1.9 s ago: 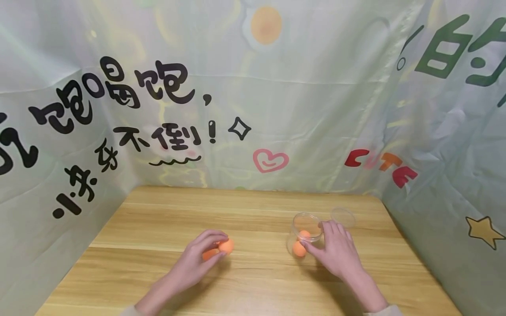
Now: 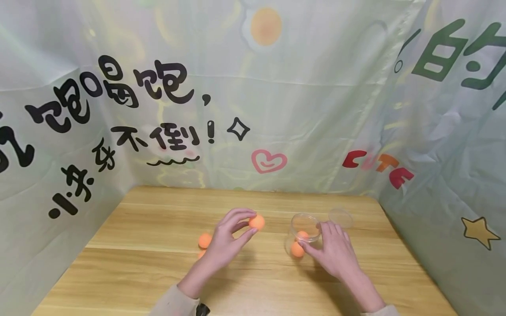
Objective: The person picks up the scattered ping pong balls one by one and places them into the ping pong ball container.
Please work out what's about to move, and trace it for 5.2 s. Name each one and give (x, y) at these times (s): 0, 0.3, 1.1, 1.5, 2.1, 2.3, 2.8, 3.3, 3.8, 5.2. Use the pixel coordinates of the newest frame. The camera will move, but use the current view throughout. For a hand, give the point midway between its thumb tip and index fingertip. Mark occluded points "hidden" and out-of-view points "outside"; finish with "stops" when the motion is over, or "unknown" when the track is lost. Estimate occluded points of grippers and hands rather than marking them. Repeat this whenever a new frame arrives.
orange ping pong ball: (257, 222) (263, 219) (283, 213) (290, 212) (298, 214) (300, 217) (302, 221) (301, 224) (295, 234) (295, 234)
left hand: (261, 225) (267, 221) (288, 215) (296, 214) (305, 216) (308, 218) (310, 223) (310, 226) (309, 225) (285, 212)

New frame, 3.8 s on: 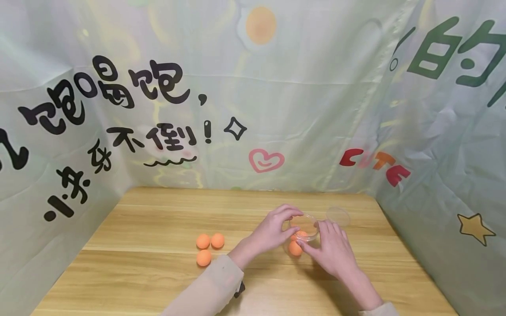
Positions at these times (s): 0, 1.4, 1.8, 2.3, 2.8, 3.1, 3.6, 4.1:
left hand: (307, 224) (282, 211) (267, 217) (252, 225) (233, 234) (222, 238) (212, 249) (209, 255)

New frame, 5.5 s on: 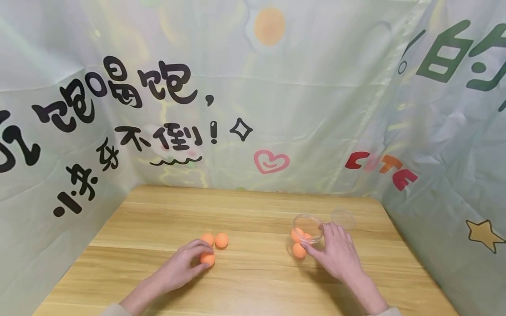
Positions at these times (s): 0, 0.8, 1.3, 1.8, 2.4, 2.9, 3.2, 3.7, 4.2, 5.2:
orange ping pong ball: (207, 259) (213, 254) (221, 246) (229, 238) (238, 231) (248, 227) (255, 226) (263, 224) (270, 223) (288, 219)
left hand: (215, 261) (221, 258) (225, 249) (234, 241) (244, 234) (253, 230) (260, 228) (268, 226) (276, 225) (293, 220)

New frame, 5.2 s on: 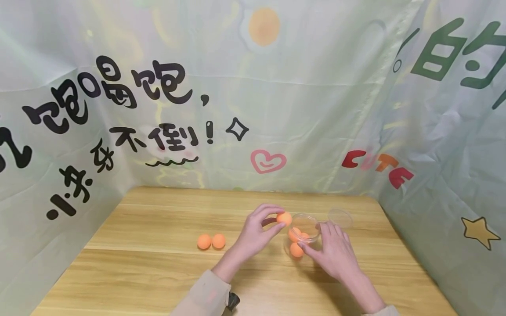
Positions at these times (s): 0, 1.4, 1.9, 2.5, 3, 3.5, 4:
orange ping pong ball: (285, 219) (300, 224) (307, 240) stops
left hand: (290, 220) (307, 225) (304, 223) (297, 219) (281, 219) (265, 222) (251, 225)

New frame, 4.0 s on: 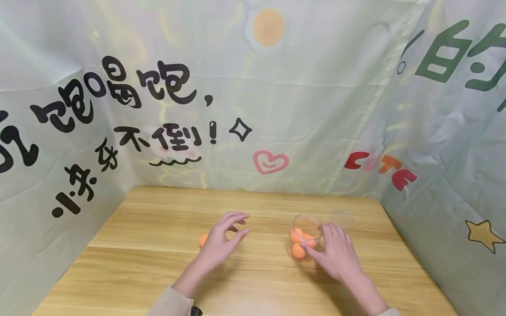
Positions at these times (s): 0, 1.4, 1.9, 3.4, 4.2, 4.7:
orange ping pong ball: (205, 241) (205, 241) (207, 241) (205, 238) (209, 231) (216, 227)
left hand: (253, 225) (216, 232) (214, 237) (213, 239) (216, 232) (223, 228)

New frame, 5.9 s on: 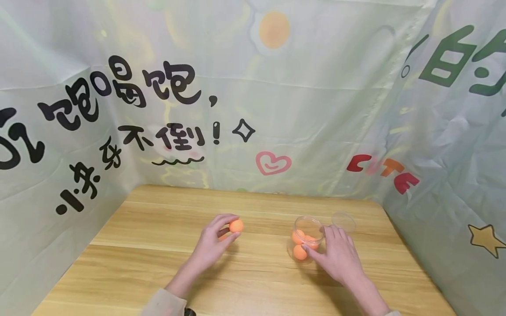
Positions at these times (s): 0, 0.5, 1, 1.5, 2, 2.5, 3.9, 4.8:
orange ping pong ball: (236, 226) (246, 227) (255, 225) (263, 223) (270, 222) (278, 220) (295, 217) (305, 217)
left hand: (244, 228) (253, 228) (262, 226) (271, 224) (278, 222) (286, 221) (303, 218) (313, 216)

